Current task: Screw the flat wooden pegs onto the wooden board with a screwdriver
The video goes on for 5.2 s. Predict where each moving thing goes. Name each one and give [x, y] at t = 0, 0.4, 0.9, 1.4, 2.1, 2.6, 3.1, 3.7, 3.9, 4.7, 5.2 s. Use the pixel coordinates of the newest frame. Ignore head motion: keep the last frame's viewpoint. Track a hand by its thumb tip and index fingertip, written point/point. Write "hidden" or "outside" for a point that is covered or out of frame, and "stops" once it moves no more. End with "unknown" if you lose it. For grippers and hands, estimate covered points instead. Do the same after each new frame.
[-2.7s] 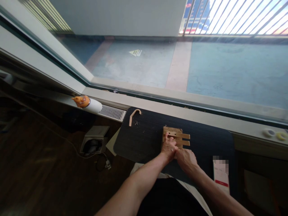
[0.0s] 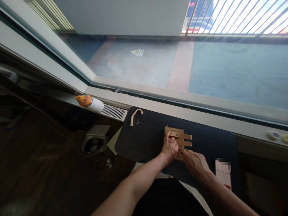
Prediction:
left hand: [177, 149]/[177, 147] [176, 148]/[175, 148] [175, 148]/[174, 148] [168, 152]/[168, 145] [166, 151]/[167, 145] stops
right hand: [187, 155]/[185, 158] [185, 154]/[184, 156] [182, 153]/[183, 156] [185, 157]/[182, 156] [189, 159]/[184, 155] [187, 158]/[181, 155] [184, 154]/[183, 154] [185, 154]/[185, 155] [186, 156]/[181, 153] stops

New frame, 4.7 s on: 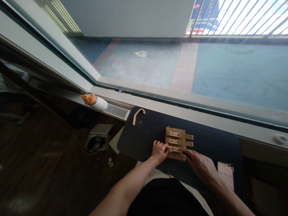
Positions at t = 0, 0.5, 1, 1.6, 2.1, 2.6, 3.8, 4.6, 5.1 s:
left hand: [167, 150]/[168, 146] [167, 150]/[169, 145] [167, 151]/[168, 146] [164, 153]/[164, 145] [175, 155]/[175, 150] [174, 155]/[173, 152] [174, 154]/[173, 152] [174, 154]/[173, 152] [170, 153]/[170, 148]
right hand: [189, 156]/[183, 152] [186, 155]/[183, 153] [189, 155]/[185, 153] [188, 157]/[183, 155] stops

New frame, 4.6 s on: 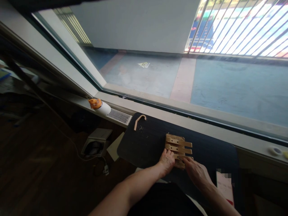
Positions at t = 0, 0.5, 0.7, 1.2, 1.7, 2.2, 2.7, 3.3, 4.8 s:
left hand: [173, 161]/[173, 159] [169, 159]/[170, 154] [166, 159]/[165, 152] stops
right hand: [188, 164]/[183, 164] [187, 162]/[182, 163] [187, 162]/[182, 163] [185, 161]/[183, 161] [188, 162]/[182, 161] [187, 164]/[182, 162] [186, 162]/[182, 160] [184, 162]/[182, 161] [184, 158]/[182, 160]

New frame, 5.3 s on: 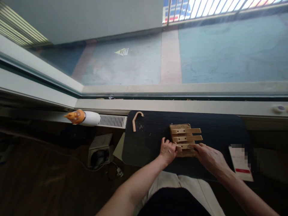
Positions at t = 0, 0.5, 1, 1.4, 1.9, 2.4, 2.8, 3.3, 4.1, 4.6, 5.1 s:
thin metal screwdriver: [194, 149] [194, 148] [196, 148] [196, 149] [198, 148] [200, 149] [199, 150] [198, 150] [197, 151] stops
right hand: [198, 149]/[194, 149] [197, 149]/[195, 150] [199, 149]/[195, 150] [199, 149]/[198, 151] [202, 150]/[201, 151] [206, 151]/[202, 151] [202, 151]/[202, 153] [202, 151]/[201, 153] [198, 151]/[199, 153] [199, 152]/[197, 154] [198, 151]/[197, 151]

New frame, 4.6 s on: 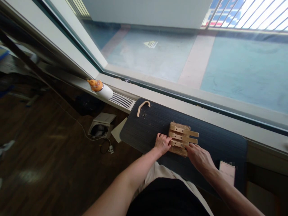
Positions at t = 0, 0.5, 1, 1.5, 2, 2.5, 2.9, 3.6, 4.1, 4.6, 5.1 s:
right hand: [190, 150]/[187, 152] [189, 149]/[188, 150] [188, 148]/[189, 151] [190, 149]/[189, 152] [194, 150]/[190, 153] [195, 152]/[190, 152] [195, 152]/[190, 151] [192, 151]/[189, 152] [190, 149]/[189, 151] [191, 151]/[187, 152] [189, 150]/[189, 152]

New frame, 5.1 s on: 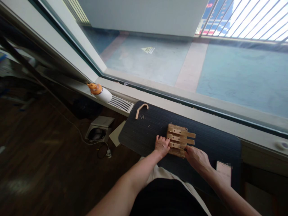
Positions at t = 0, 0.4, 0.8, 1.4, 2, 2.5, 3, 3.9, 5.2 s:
thin metal screwdriver: [186, 150] [185, 148] [185, 150] [186, 149] [188, 153] [186, 151] [186, 151] [190, 152] [191, 153]
left hand: [169, 146]/[169, 142] [169, 146]/[169, 142] [169, 146]/[169, 141] [168, 146]/[168, 142] [178, 149]/[178, 144] [180, 148]/[180, 146] [180, 147]/[181, 147] [180, 147]/[180, 146] [180, 146]/[178, 146]
right hand: [187, 150]/[187, 153] [190, 151]/[186, 152] [189, 152]/[185, 153] [189, 150]/[185, 150] [189, 154]/[186, 153] [188, 153]/[187, 155] [188, 153]/[185, 154] [193, 155]/[190, 155] [188, 150]/[184, 149]

